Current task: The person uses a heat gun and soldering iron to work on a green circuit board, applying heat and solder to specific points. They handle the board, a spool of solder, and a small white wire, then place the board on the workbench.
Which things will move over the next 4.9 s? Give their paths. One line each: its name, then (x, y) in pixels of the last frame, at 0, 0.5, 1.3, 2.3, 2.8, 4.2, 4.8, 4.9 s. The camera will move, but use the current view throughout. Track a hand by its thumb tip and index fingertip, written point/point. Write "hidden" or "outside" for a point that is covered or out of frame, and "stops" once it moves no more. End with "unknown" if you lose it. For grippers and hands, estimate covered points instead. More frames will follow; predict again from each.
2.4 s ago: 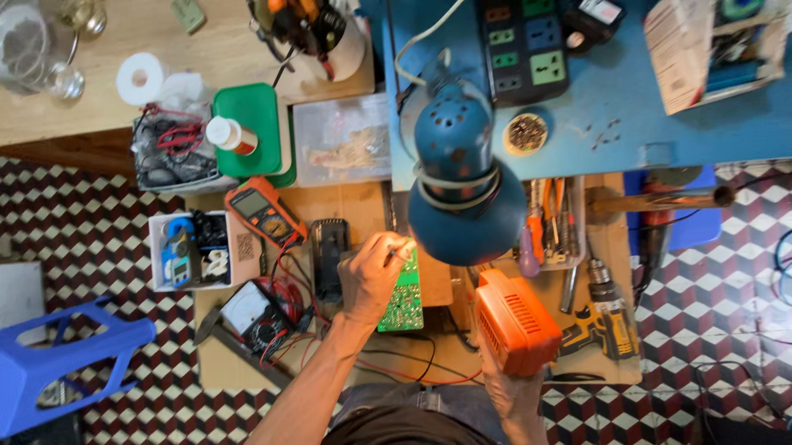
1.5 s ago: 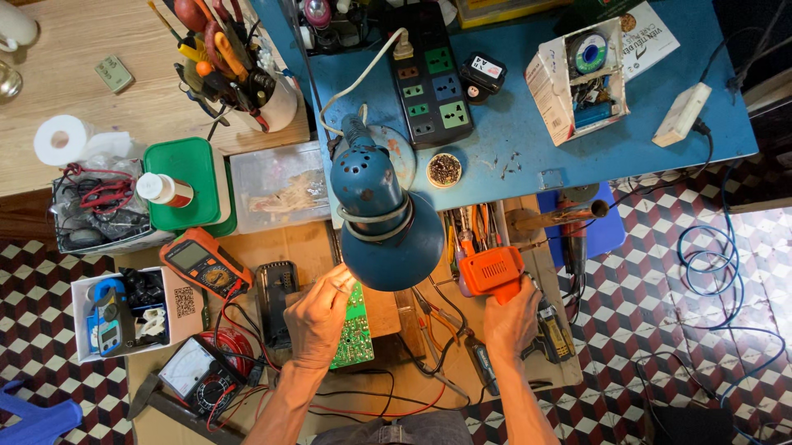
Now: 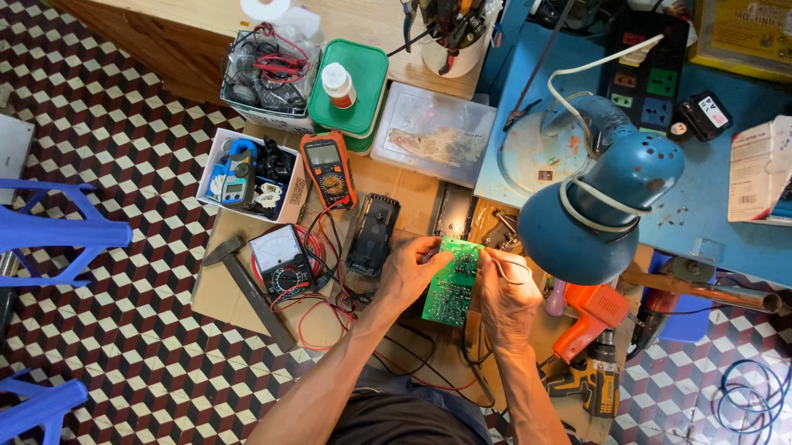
green circuit board: (452, 283) (457, 292) (497, 322) (517, 303) (513, 293) (519, 277) (514, 280) (513, 281)
short white wire: (511, 266) (542, 286) (547, 347) (571, 305) hidden hidden hidden hidden
left hand: (448, 256)/(438, 240) (458, 272)/(448, 263) (489, 355)/(493, 335) (524, 332)/(523, 300) (521, 294)/(523, 263) (523, 258)/(518, 252) (519, 261)/(516, 251) (518, 262)/(513, 252)
right hand: (486, 255)/(489, 251) (501, 262)/(498, 266) (530, 318)/(524, 312) (555, 289)/(539, 282) (536, 270)/(531, 265) (542, 244)/(546, 235) (534, 251)/(542, 239) (533, 253)/(542, 241)

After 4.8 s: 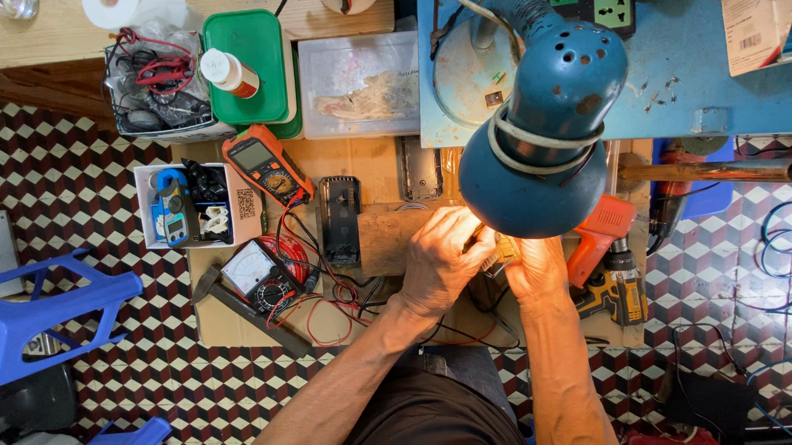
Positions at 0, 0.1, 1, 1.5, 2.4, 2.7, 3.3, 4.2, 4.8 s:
green circuit board: (496, 250) (495, 251) (486, 261) (486, 260) (486, 259) (486, 260) (477, 261) (455, 262) (455, 262)
left hand: (492, 232)/(485, 222) (492, 233)/(482, 223) (483, 244)/(477, 231) (483, 243)/(477, 231) (481, 242)/(477, 229) (481, 242)/(477, 229) (472, 244)/(467, 224) (429, 189)/(459, 193) (463, 238)/(469, 227)
right hand: (513, 204)/(519, 184) (512, 207)/(520, 186) (524, 208)/(524, 196) (522, 209)/(524, 199) (518, 209)/(522, 198) (525, 208)/(528, 199) (526, 227)/(514, 222) (514, 215)/(543, 199) (545, 239)/(530, 238)

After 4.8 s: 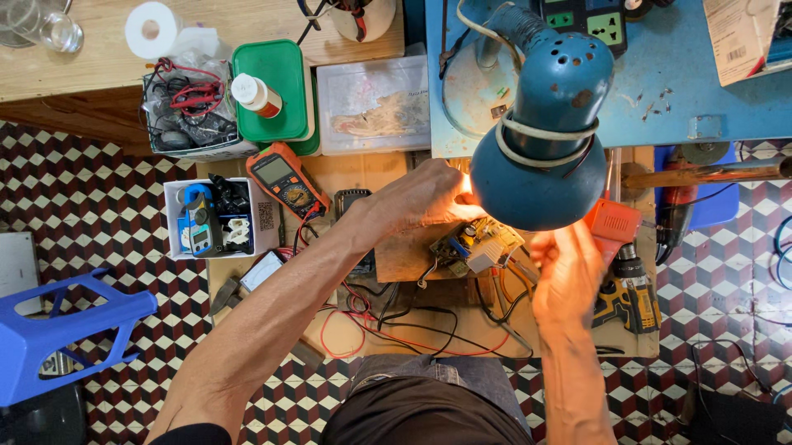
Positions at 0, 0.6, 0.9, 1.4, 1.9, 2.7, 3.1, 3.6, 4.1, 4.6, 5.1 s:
green circuit board: (478, 246) (471, 251) (464, 252) (459, 247) (457, 245) (457, 247) stops
left hand: (483, 213)/(488, 204) (485, 216)/(489, 203) (483, 216)/(488, 201) (480, 214)/(483, 201) (476, 216)/(476, 201) (470, 218)/(474, 207) (471, 214)/(474, 200) (472, 216)/(474, 204) (469, 217)/(469, 206) (472, 217)/(476, 207) (471, 220)/(477, 207)
right hand: (561, 216)/(547, 216) (497, 224)/(501, 212) (493, 221)/(490, 214) (488, 218)/(490, 210) (484, 220)/(483, 212) (480, 220)/(480, 211) (480, 218)/(479, 207) (479, 220)/(477, 214) (479, 223)/(481, 214) (478, 223)/(480, 216) (474, 226)/(482, 210)

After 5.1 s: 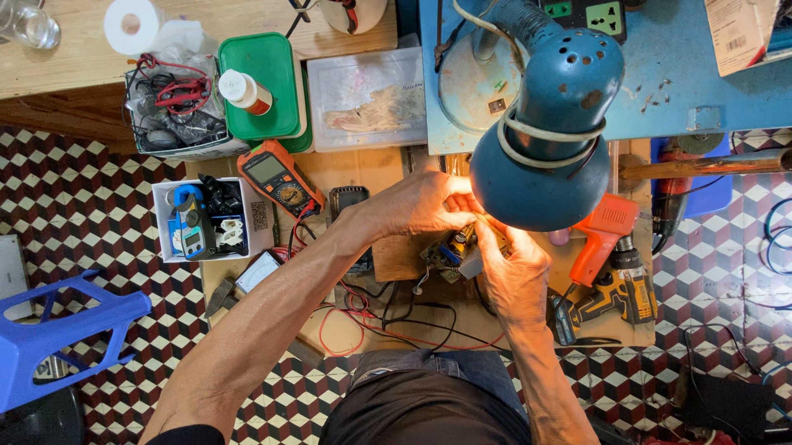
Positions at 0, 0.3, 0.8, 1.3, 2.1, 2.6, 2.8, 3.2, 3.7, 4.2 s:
green circuit board: (459, 252) (457, 252) (458, 250) (458, 248) (466, 247) (478, 241) (475, 240) (468, 240) stops
left hand: (475, 220)/(481, 206) (474, 219)/(477, 207) (471, 218)/(475, 208) (473, 217)/(475, 203) (483, 205)/(483, 193) (491, 261)/(488, 205) (483, 262)/(483, 209) (471, 272)/(478, 213) (470, 268)/(479, 212) (472, 274)/(485, 223)
right hand: (478, 226)/(486, 209) (480, 223)/(486, 208) (483, 219)/(481, 209) (490, 221)/(484, 216) (494, 212)/(502, 194) (503, 213)/(510, 197) (498, 218)/(494, 210) (494, 226)/(487, 211) (493, 223)/(487, 208) (495, 230)/(491, 216)

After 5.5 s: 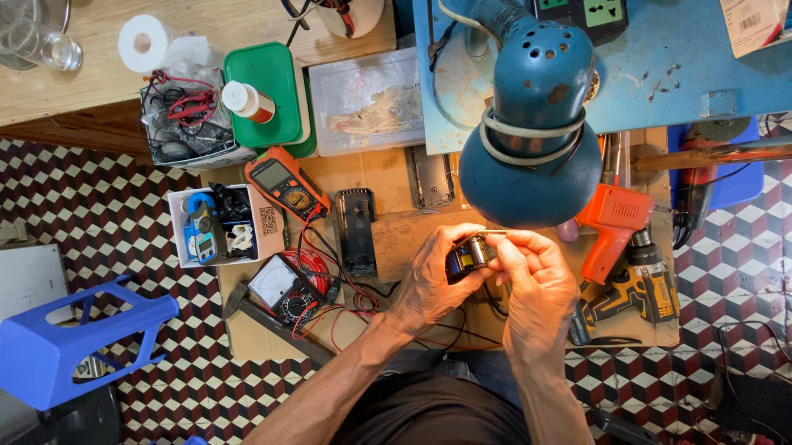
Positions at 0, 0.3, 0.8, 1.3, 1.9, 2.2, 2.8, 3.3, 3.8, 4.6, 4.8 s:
left hand: (487, 272)/(473, 230) (484, 272)/(471, 229) (486, 272)/(477, 228) (475, 265)/(475, 228) (478, 268)/(476, 232) (476, 267)/(475, 231) (475, 261)/(475, 225) (474, 260)/(476, 224) (473, 257)/(475, 221) stops
right hand: (505, 244)/(510, 233) (504, 246)/(511, 234) (510, 250)/(513, 239) (513, 251)/(516, 242) (512, 245)/(514, 237) (512, 248)/(514, 239) (498, 250)/(498, 234) (501, 248)/(496, 236) (507, 243)/(502, 234) (510, 245)/(515, 224) (528, 259)/(537, 235)

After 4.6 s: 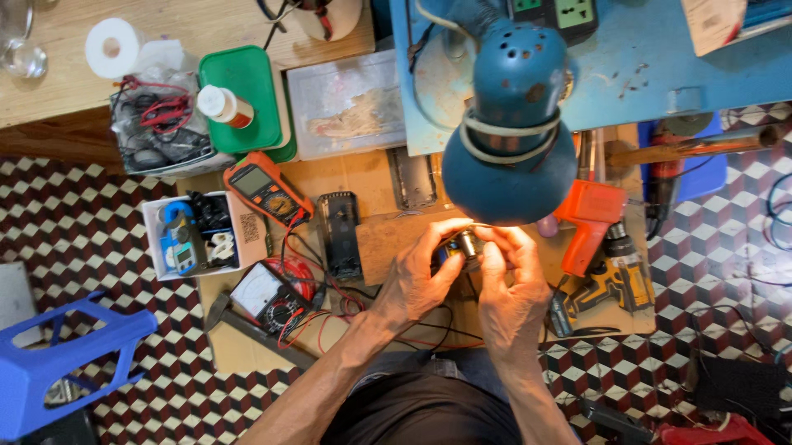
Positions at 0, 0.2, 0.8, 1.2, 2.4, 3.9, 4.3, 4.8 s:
orange soldering gun: (590, 211) (590, 211) (597, 202) (658, 282) (578, 284) (575, 287) (572, 286) (619, 257)
left hand: (458, 254)/(460, 220) (455, 252)/(461, 225) (436, 219)/(449, 202) (444, 213)/(455, 198) (444, 218)/(459, 198) (456, 210)/(463, 200) (455, 209)/(461, 200) (444, 216)/(455, 198)
right hand: (492, 245)/(496, 224) (510, 258)/(517, 234) (572, 227)/(618, 216) (599, 291)/(609, 270) (521, 299)/(522, 289) (520, 303)/(524, 290) (519, 298)/(523, 286) (605, 269)/(645, 268)

